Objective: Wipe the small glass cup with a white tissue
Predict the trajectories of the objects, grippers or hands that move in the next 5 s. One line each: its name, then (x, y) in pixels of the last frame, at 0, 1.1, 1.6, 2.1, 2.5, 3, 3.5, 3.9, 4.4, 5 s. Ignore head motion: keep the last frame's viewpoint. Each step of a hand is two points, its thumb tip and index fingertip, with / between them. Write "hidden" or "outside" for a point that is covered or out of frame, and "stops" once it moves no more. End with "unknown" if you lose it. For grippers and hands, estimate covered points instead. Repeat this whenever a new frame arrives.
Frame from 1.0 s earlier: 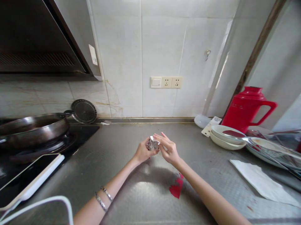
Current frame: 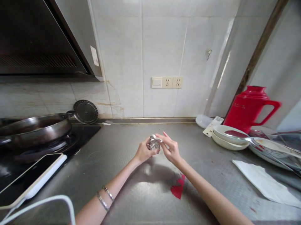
left hand: (159, 150)/(156, 141) (156, 143)/(155, 141) (156, 151)/(152, 133) (160, 154)/(154, 135) (159, 153)/(153, 136) (160, 155)/(155, 138) (161, 155)/(156, 138) stops
right hand: (161, 143)/(154, 138) (155, 147)/(153, 133) (153, 148)/(154, 135) (159, 137)/(157, 141) (158, 144)/(152, 139) (157, 145)/(151, 140) (158, 146)/(151, 141) (159, 144)/(152, 138) (160, 143)/(153, 139) (159, 146)/(152, 141)

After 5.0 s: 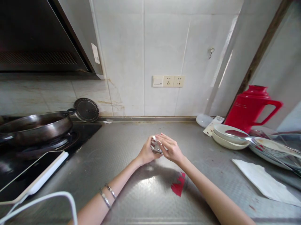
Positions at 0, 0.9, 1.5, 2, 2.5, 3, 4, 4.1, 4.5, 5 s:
small glass cup: (156, 146) (154, 142) (154, 142) (155, 143) (154, 142) (153, 143) (153, 143) (152, 142) stops
left hand: (163, 155)/(158, 137) (163, 150)/(157, 139) (163, 150)/(157, 138) (163, 150)/(158, 139) (163, 149)/(156, 140) (160, 150)/(155, 139) (161, 150)/(154, 138) (160, 150)/(154, 138) (160, 149)/(154, 138) (158, 148)/(153, 138)

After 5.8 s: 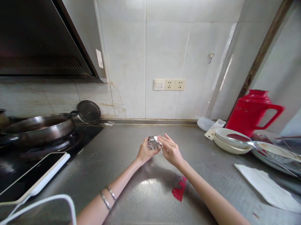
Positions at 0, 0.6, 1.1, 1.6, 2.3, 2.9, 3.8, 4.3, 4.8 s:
small glass cup: (153, 144) (154, 143) (154, 143) (154, 142) (155, 148) (155, 151) (157, 149) stops
left hand: (160, 149)/(153, 140) (161, 148)/(156, 141) (159, 144)/(159, 143) (162, 154)/(159, 139) (161, 156)/(158, 140) (162, 158)/(159, 142) (162, 157)/(158, 141) (163, 156)/(157, 140) (164, 157)/(159, 143)
right hand: (163, 145)/(155, 141) (161, 143)/(156, 138) (153, 154)/(154, 135) (153, 149)/(154, 136) (160, 146)/(152, 143) (159, 148)/(151, 146) (162, 146)/(153, 142) (163, 140)/(158, 138) (163, 140)/(158, 138)

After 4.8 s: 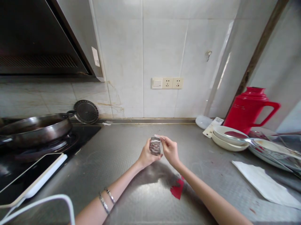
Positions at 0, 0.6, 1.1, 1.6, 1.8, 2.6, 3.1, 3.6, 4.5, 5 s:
small folded white tissue: (157, 136) (157, 137) (151, 143) (155, 137) (151, 141) (150, 143) (155, 138) (148, 146) (154, 138) (155, 138)
left hand: (163, 156)/(157, 142) (161, 155)/(156, 140) (160, 152)/(155, 141) (160, 152)/(154, 141) (160, 151)/(153, 141) (160, 153)/(154, 141) (159, 154)/(153, 140) (159, 151)/(154, 141) (163, 151)/(157, 146) (162, 150)/(156, 146)
right hand: (161, 139)/(156, 137) (161, 140)/(156, 137) (160, 147)/(150, 145) (160, 141)/(155, 138) (160, 146)/(151, 142) (160, 149)/(150, 145) (161, 142)/(154, 138) (156, 151)/(147, 148) (160, 142)/(154, 139) (161, 142)/(155, 139)

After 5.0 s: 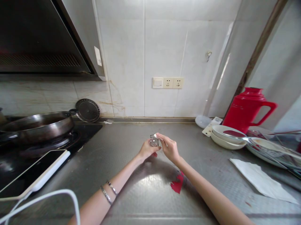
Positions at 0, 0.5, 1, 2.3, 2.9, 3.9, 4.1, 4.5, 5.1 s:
small glass cup: (154, 141) (154, 141) (152, 140) (153, 144) (153, 146) (154, 147) (154, 146) stops
small folded white tissue: (156, 136) (156, 135) (157, 135) (159, 138) (152, 140) (151, 142) (153, 139) (153, 139) (155, 137)
left hand: (163, 147)/(157, 144) (162, 146)/(157, 143) (160, 144)/(158, 143) (160, 155)/(153, 137) (160, 155)/(153, 140) (159, 156)/(155, 140) (160, 155)/(155, 139) (160, 155)/(155, 139) (161, 153)/(154, 138)
right hand: (161, 140)/(156, 137) (161, 139)/(156, 136) (156, 146)/(153, 134) (158, 138)/(155, 141) (158, 145)/(151, 141) (157, 147)/(149, 142) (158, 143)/(152, 140) (160, 145)/(153, 140) (162, 143)/(154, 138)

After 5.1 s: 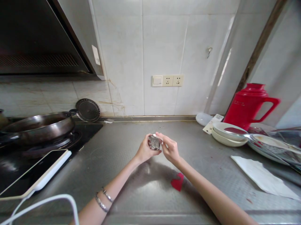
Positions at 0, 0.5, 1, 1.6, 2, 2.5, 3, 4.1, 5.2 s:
small folded white tissue: (155, 136) (156, 135) (153, 137) (151, 139) (151, 139) (154, 136) (155, 136) (154, 138) (149, 144)
left hand: (161, 152)/(154, 136) (161, 151)/(155, 138) (161, 153)/(156, 138) (160, 152)/(156, 139) (160, 152)/(155, 138) (160, 149)/(157, 142) (161, 150)/(157, 142) (160, 148)/(154, 138) (157, 146)/(151, 137)
right hand: (162, 141)/(154, 136) (161, 138)/(155, 135) (162, 142)/(152, 137) (160, 145)/(149, 141) (160, 144)/(151, 139) (163, 141)/(154, 136) (163, 141)/(154, 136) (161, 143)/(152, 138) (157, 148)/(148, 144)

